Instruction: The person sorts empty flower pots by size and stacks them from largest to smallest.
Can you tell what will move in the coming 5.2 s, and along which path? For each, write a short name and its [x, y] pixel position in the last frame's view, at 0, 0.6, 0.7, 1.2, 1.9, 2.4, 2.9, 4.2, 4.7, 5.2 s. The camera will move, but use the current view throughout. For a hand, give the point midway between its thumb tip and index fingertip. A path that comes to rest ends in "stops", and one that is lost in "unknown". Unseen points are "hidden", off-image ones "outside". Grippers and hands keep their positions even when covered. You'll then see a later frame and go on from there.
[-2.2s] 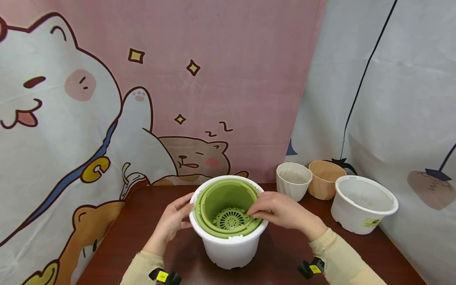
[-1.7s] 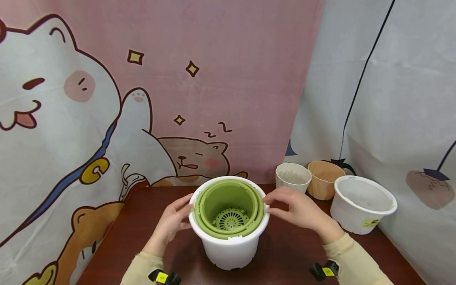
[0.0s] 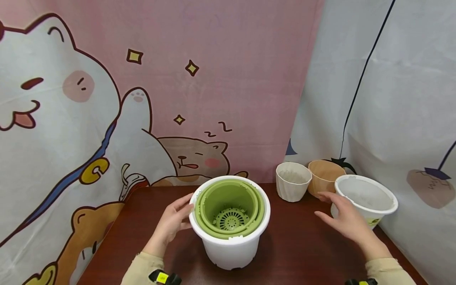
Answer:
medium white plastic flower pot: [364, 203] [364, 203] [364, 203] [364, 203] [364, 203] [364, 203] [362, 204] [358, 206] [347, 201] [336, 194]
right hand: [322, 205] [342, 200] [345, 199] [352, 198] [354, 204] [357, 206] [358, 205] [368, 199] [364, 197] [357, 191]

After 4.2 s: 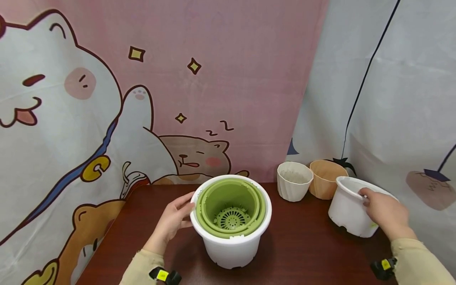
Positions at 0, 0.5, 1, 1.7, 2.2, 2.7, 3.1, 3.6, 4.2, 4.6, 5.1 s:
medium white plastic flower pot: [360, 207] [349, 202] [339, 195] [324, 183] [314, 177] [305, 171] [301, 167] [290, 162] [270, 160] [255, 165] [239, 173]
right hand: [370, 200] [366, 198] [359, 191] [347, 182] [337, 177] [329, 171] [326, 167] [318, 163] [298, 164] [284, 168] [267, 176]

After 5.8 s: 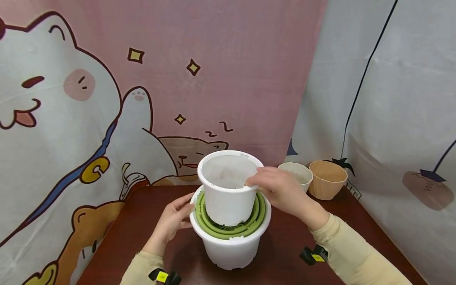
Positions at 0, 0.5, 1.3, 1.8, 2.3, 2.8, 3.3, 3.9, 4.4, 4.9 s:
medium white plastic flower pot: [230, 186] [229, 190] [227, 195] [228, 197] [228, 201] stops
right hand: [257, 186] [254, 193] [253, 201] [253, 205] [252, 210] [251, 222] [262, 212] [276, 206] [285, 206] [293, 206]

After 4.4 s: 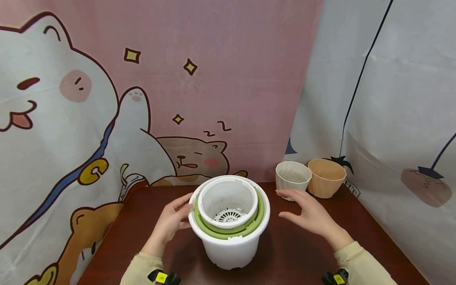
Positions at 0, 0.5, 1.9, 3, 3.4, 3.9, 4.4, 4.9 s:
small cream ribbed flower pot: [293, 179] [293, 179] [293, 179] [292, 181] [293, 181] [294, 185] [294, 191] [293, 189]
right hand: [284, 205] [292, 205] [294, 183] [293, 187] [297, 190] [299, 190] [304, 193] [309, 192]

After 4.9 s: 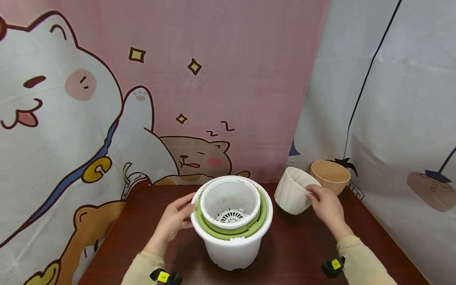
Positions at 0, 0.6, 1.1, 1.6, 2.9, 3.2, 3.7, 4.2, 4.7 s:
small cream ribbed flower pot: [296, 191] [293, 177] [284, 162] [265, 159] [232, 191] [230, 195] [228, 198] stops
right hand: [312, 193] [310, 183] [304, 172] [288, 172] [253, 199] [250, 202] [247, 209] stops

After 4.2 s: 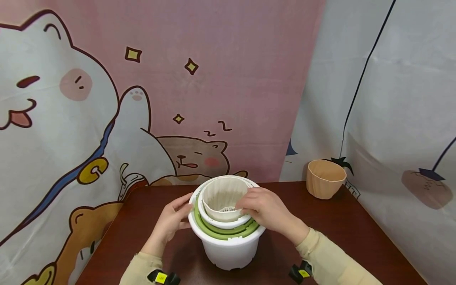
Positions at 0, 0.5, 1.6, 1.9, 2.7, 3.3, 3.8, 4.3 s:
right hand: [244, 212] [244, 213] [247, 209] [257, 207] [281, 208] [299, 208] [311, 203] [321, 193]

